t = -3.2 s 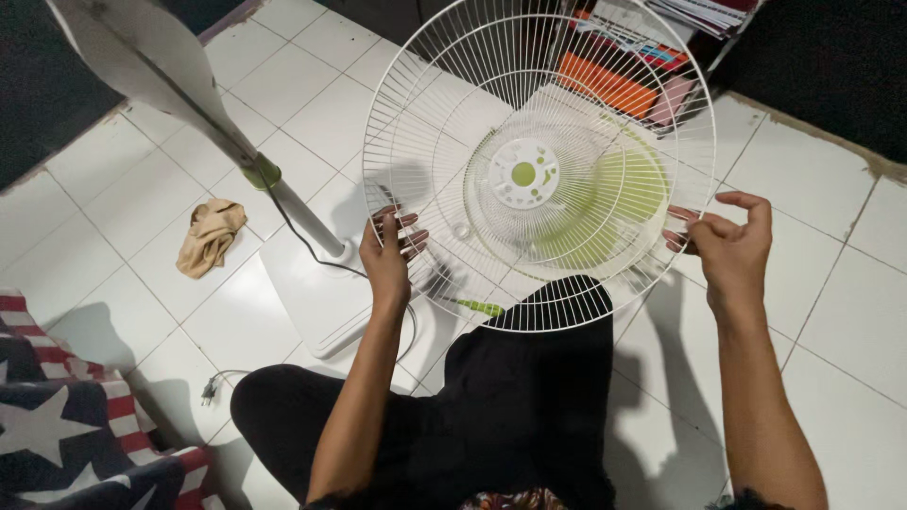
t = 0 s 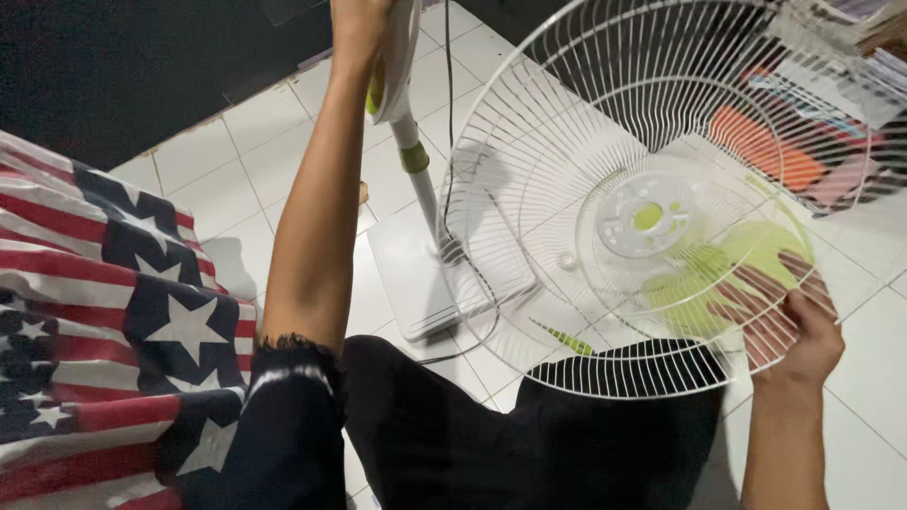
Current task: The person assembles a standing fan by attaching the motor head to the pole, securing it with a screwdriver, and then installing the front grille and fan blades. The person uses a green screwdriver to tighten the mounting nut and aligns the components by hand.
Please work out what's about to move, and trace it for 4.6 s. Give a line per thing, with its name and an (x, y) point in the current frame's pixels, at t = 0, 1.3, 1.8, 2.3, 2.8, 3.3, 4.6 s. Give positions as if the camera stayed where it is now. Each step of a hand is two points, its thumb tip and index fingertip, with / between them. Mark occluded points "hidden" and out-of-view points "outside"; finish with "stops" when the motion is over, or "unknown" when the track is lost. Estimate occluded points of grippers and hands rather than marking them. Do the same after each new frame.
white wire rear fan grille: (652, 213) (448, 119) (379, 25) outside outside outside outside
left hand: outside (124, 109)/(150, 101) (92, 3)/outside outside outside outside outside

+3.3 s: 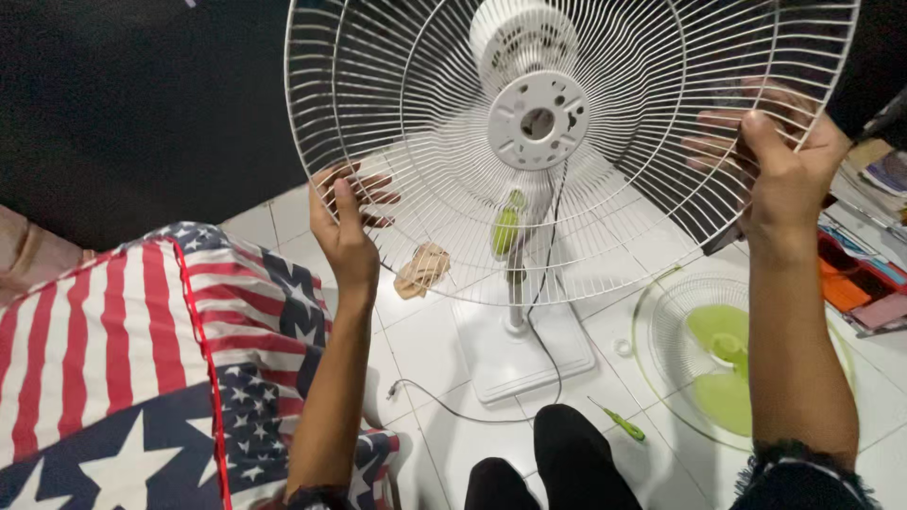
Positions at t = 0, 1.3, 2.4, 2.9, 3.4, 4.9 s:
white wire rear fan grille: (539, 122) (541, 120) (534, 115) (529, 110) (534, 109) (503, 175)
left hand: (338, 182)/(355, 168) (339, 185)/(352, 169) (355, 156)/(364, 140) (358, 153)/(369, 138) (361, 148)/(370, 133) (401, 252)/(360, 239)
right hand: (747, 122)/(748, 111) (741, 65)/(737, 41) (703, 54)/(695, 49) (703, 44)/(699, 43) (705, 46)/(701, 50) (730, 184)/(735, 163)

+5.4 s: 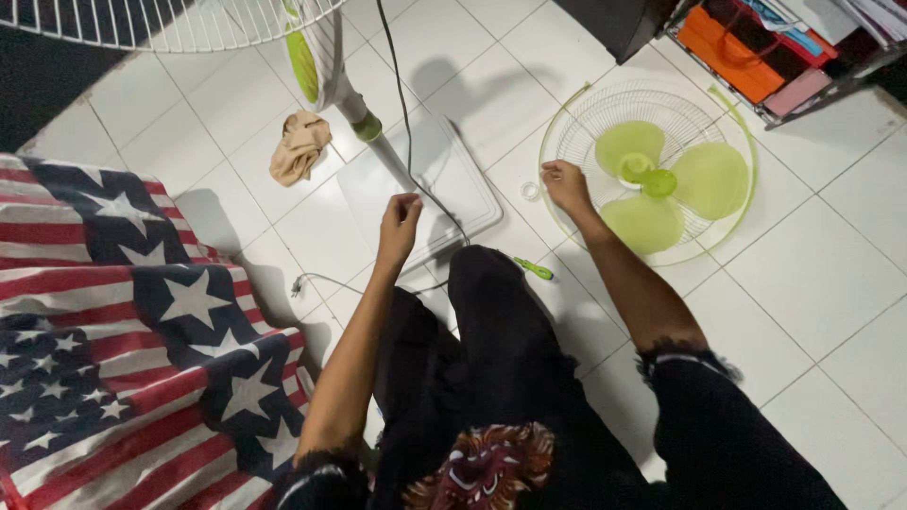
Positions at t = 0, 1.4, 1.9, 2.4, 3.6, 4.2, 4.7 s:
white wire rear fan grille: (177, 20) (177, 20) (177, 20) (177, 20) outside outside outside
white plastic ring nut: (531, 190) (437, 152) (414, 191) (404, 215) outside outside outside
left hand: (418, 204)/(415, 201) (448, 179)/(426, 132) (436, 214)/(387, 151) (425, 242)/(383, 185) outside outside outside
right hand: (540, 169)/(542, 163) (486, 137)/(466, 154) (450, 181)/(442, 175) (433, 219)/(411, 188) outside outside outside

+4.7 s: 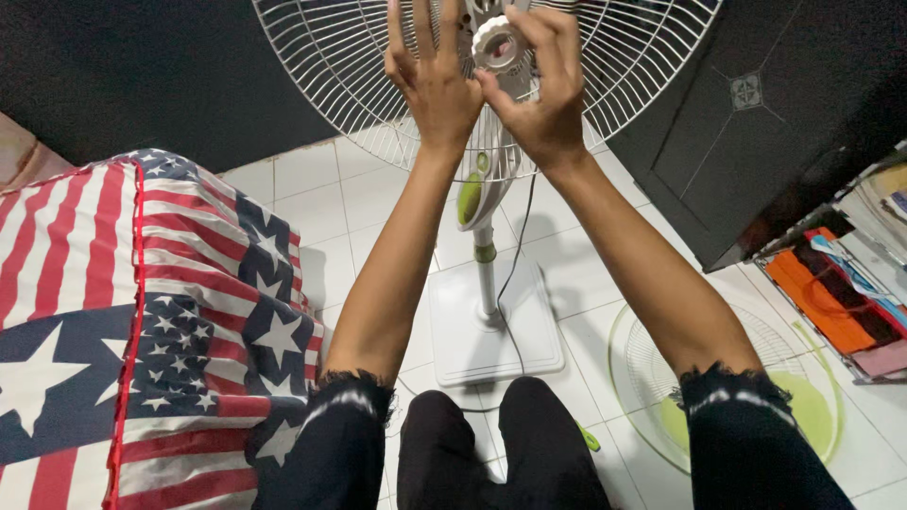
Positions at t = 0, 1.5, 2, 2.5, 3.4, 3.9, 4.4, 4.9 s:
white plastic ring nut: (497, 45) (488, 13) stops
left hand: (476, 60)/outside (494, 67)/(452, 3) (491, 69)/(457, 6) (483, 66)/(458, 5) (478, 78)/(465, 8) (477, 76)/(464, 7) (474, 80)/(462, 9) (474, 83)/(460, 11)
right hand: (480, 73)/(512, 14) (475, 29)/outside unknown

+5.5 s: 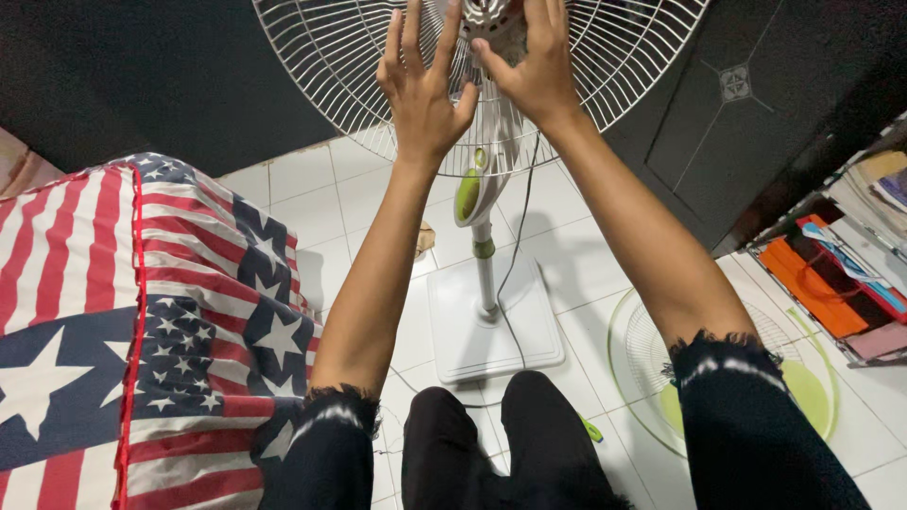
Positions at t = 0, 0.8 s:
left hand: (466, 82)/(452, 9) (437, 59)/(384, 9)
right hand: (479, 44)/outside (468, 32)/(506, 0)

